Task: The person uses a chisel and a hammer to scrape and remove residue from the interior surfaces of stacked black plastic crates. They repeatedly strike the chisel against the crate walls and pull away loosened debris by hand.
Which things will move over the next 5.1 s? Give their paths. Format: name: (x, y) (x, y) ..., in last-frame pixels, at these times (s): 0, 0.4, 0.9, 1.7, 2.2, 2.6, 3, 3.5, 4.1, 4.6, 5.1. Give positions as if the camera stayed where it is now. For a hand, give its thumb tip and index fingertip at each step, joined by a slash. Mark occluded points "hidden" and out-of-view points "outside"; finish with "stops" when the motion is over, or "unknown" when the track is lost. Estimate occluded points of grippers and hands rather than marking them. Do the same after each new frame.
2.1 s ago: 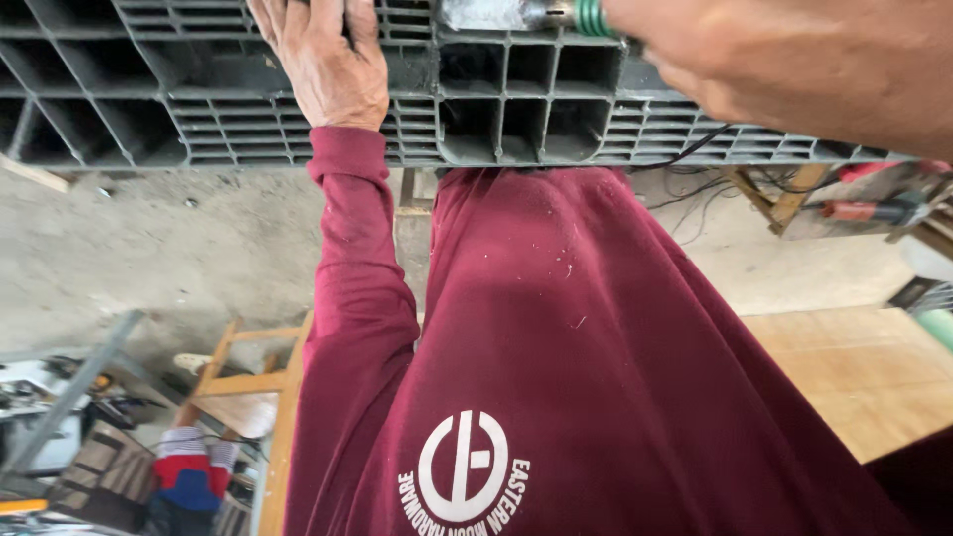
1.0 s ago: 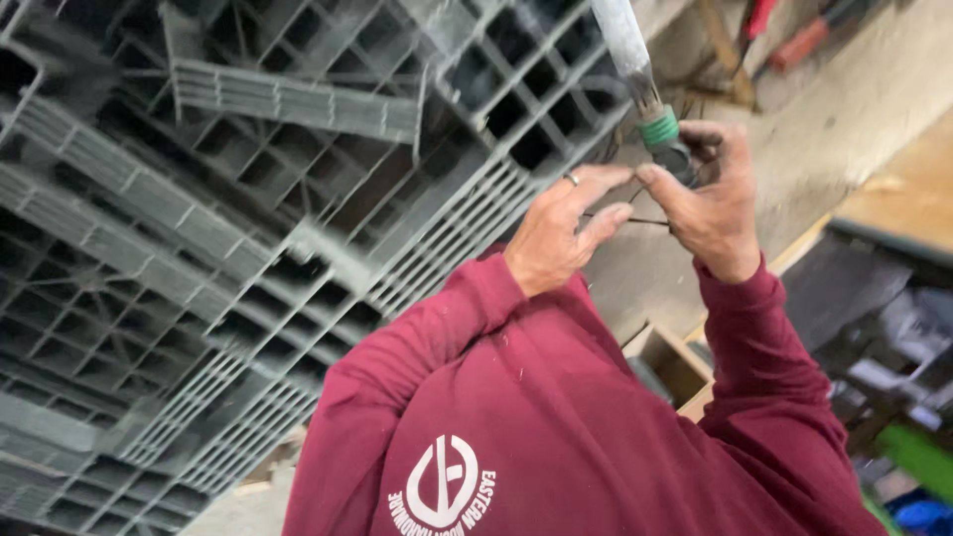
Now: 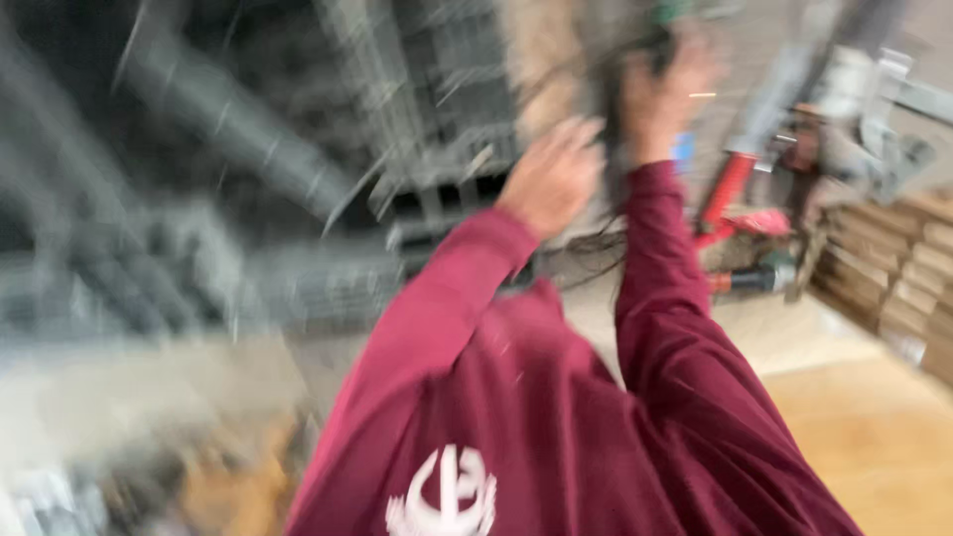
green-handled soldering iron: (666, 30) (545, 76) (545, 76) hidden hidden hidden hidden hidden hidden hidden hidden
gray ribbed plastic pallet piece: (238, 127) (238, 127) (238, 188) (270, 247) (266, 257) (265, 260) (272, 272) (272, 275) (299, 274) (300, 272) (301, 264)
left hand: (595, 174)/(593, 160) (400, 197)/(381, 174) (221, 180)/(238, 164) (253, 263)/(257, 221) (288, 220)/(317, 188) (325, 226)/(344, 223) (320, 251)/(351, 226) (325, 249)/(350, 230) (304, 311)/(311, 226) (331, 307)/(317, 269) (331, 291)/(315, 254)
right hand: (633, 63)/(674, 32) (439, 182)/(431, 177) (237, 223)/(237, 182) (357, 281)/(365, 260) (342, 299)/(353, 262) (325, 314)/(341, 270) (363, 248)/(368, 249) (380, 273)/(377, 262) (386, 279)/(394, 266) (445, 261)/(449, 266) (472, 303)/(500, 296)

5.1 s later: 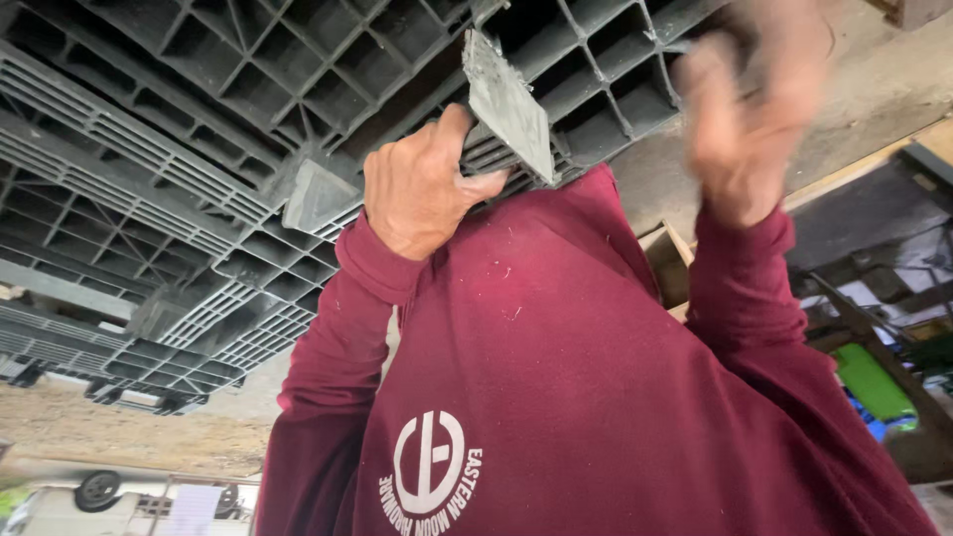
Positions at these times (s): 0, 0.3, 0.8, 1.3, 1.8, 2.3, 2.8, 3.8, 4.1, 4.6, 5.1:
gray ribbed plastic pallet piece: (454, 158) (456, 153) (447, 148) (465, 149) (465, 149) (447, 143) (433, 172) (299, 222) (298, 193) (365, 305) (365, 305)
left hand: (501, 165)/(459, 135) (513, 167)/(455, 119) (509, 176)/(452, 79) (518, 184)/(455, 94) (509, 183)/(445, 96) (503, 173)/(445, 74) (474, 202)/(417, 164) (348, 238)/(300, 225) (360, 213)/(309, 208) (429, 239)/(380, 219) outside
right hand: (702, 64)/(759, 20) (522, 184)/(530, 117) (525, 192)/(514, 136) (529, 206)/(514, 148) (531, 208)/(518, 153) (537, 188)/(532, 152) (489, 214)/(465, 126) (272, 224)/(223, 170) (283, 199)/(228, 162) (395, 237)/(325, 231) outside

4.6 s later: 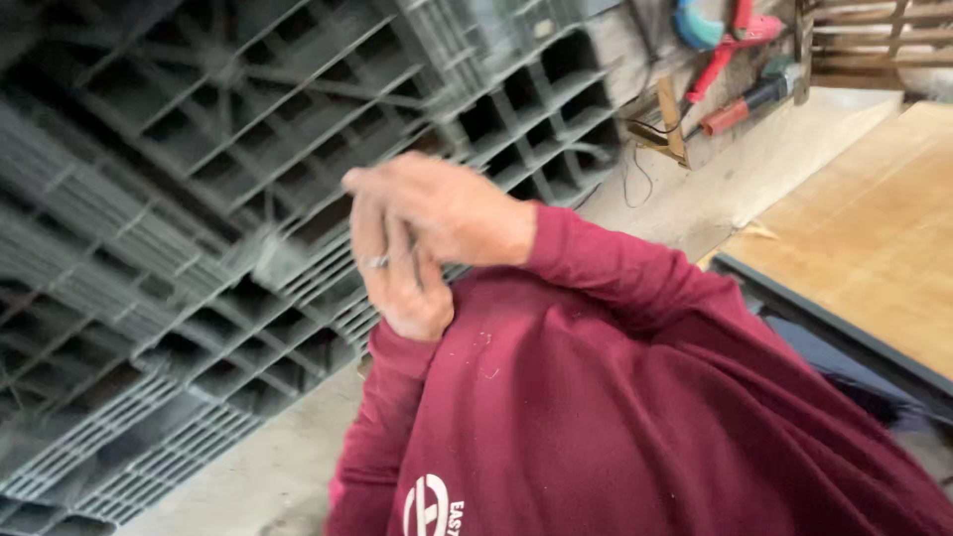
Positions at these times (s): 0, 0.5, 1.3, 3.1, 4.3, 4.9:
gray ribbed plastic pallet piece: (331, 264) (331, 264) (331, 264) hidden (341, 51) (477, 32)
long dark metal bar: hidden (663, 14) outside (577, 70) (567, 65) (519, 34)
left hand: (427, 240)/(400, 200) (650, 131)/(672, 74) (706, 91)/(731, 51) unknown
right hand: (396, 222)/(357, 177) (659, 72)/(685, 23) (697, 40)/(723, 7) (644, 153)/(661, 146) (626, 158)/(640, 156) (617, 102)/(627, 74)

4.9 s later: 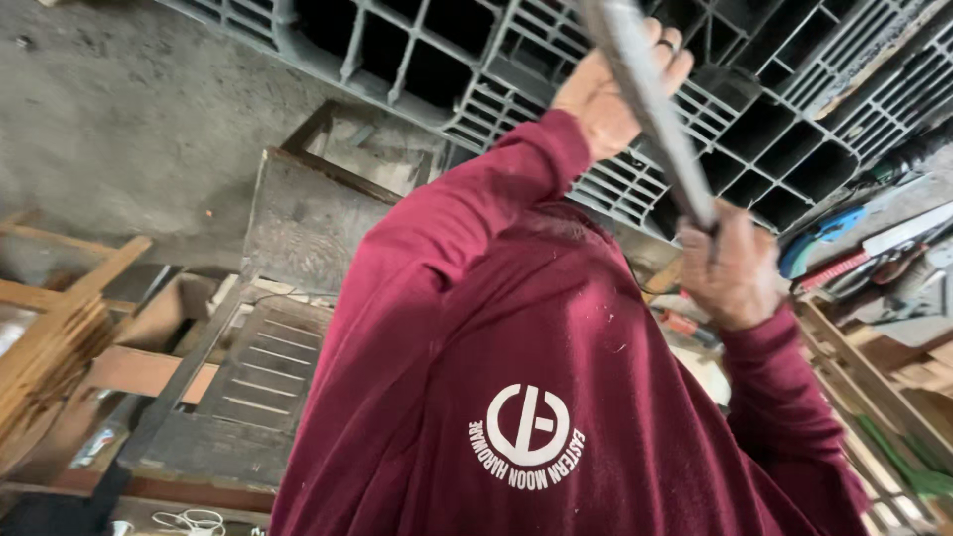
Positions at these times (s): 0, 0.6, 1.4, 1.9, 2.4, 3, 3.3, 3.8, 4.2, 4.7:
gray ribbed plastic pallet piece: (648, 82) (724, 136) (739, 67) (715, 48) (770, 45) stops
long dark metal bar: (652, 107) (735, 52) (692, 12) (695, 38) outside (699, 76) (675, 88) (658, 95) (765, 110) (676, 79)
left hand: (663, 90)/(691, 38) (747, 102)/(760, 75) (761, 93)/(765, 76) (762, 91)/(763, 79) (681, 98)/(686, 62) (614, 28)/(598, 31) (619, 25)/(601, 32) (619, 19)/(602, 21) (632, 21)/(603, 33) (624, 12)/(596, 19)
right hand: (690, 219)/(711, 203) (879, 41)/(905, 27) (859, 6)/outside (837, 15)/outside (883, 81)/(882, 80) (735, 178)/(753, 155) (725, 188)/(745, 182) (695, 202)/(714, 201) (720, 190)/(708, 189) (676, 185)/(694, 174)

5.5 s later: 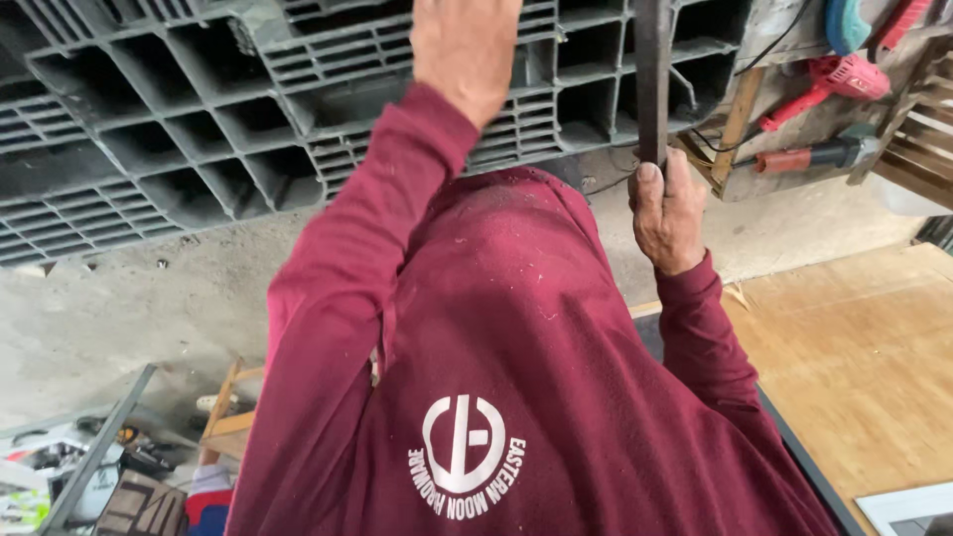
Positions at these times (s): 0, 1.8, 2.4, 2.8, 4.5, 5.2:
green-handled soldering iron: hidden hidden hidden hidden outside (698, 79)
gray ribbed plastic pallet piece: (390, 40) hidden hidden (332, 11) (429, 42) (500, 12)
long dark metal bar: (652, 82) (577, 100) (531, 91) (598, 91) outside outside
right hand: (647, 163)/(645, 161) (602, 178)/(614, 166) (564, 166)/(576, 154) (595, 171)/(603, 156) outside (712, 164)/(742, 122)

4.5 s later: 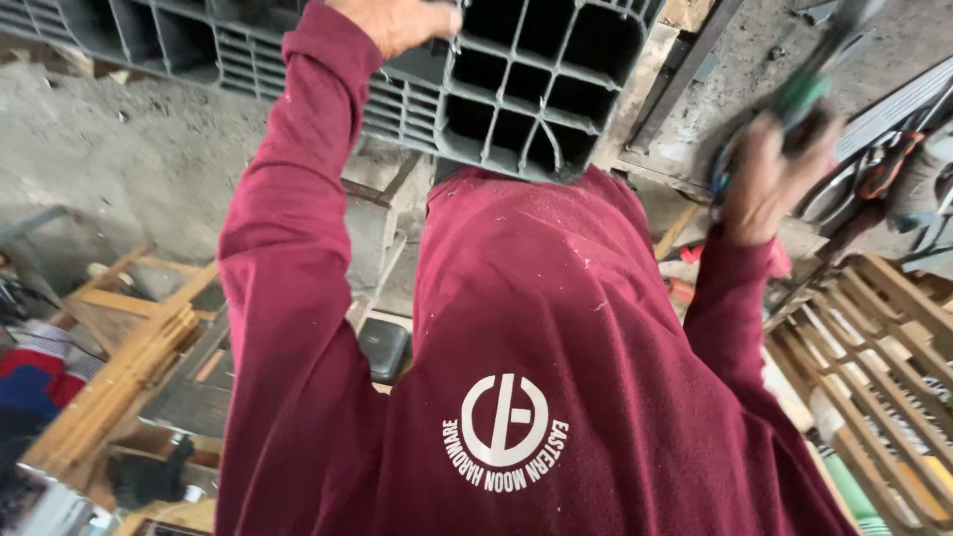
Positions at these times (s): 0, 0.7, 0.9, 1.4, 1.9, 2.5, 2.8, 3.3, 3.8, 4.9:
green-handled soldering iron: (812, 77) (577, 168) (598, 169) (587, 153) (589, 154) (569, 83) (554, 76) (558, 87) (585, 110) (579, 123)
gray ribbed plastic pallet piece: (305, 12) (345, 10) (345, 18) (375, 39) (378, 46) (413, 87) (414, 89) (430, 73) (438, 64) (365, 29)
left hand: (448, 37)/(418, 21) (528, 48)/(467, 49) (555, 27)/(482, 56) (552, 49)/(486, 65) (544, 37)/(486, 68) (517, 126)/(499, 125) (512, 124)/(520, 102) (513, 122)/(524, 109) (508, 129)/(485, 124) (471, 54)/(477, 32)
right hand: (766, 123)/(786, 110) (564, 247)/(599, 222) (568, 242)/(603, 221) (565, 221)/(600, 198) (571, 216)/(608, 191) (544, 119)/(586, 89) (533, 120)/(581, 87) (534, 121)/(578, 91) (563, 105)/(586, 96) (557, 169)/(596, 138)

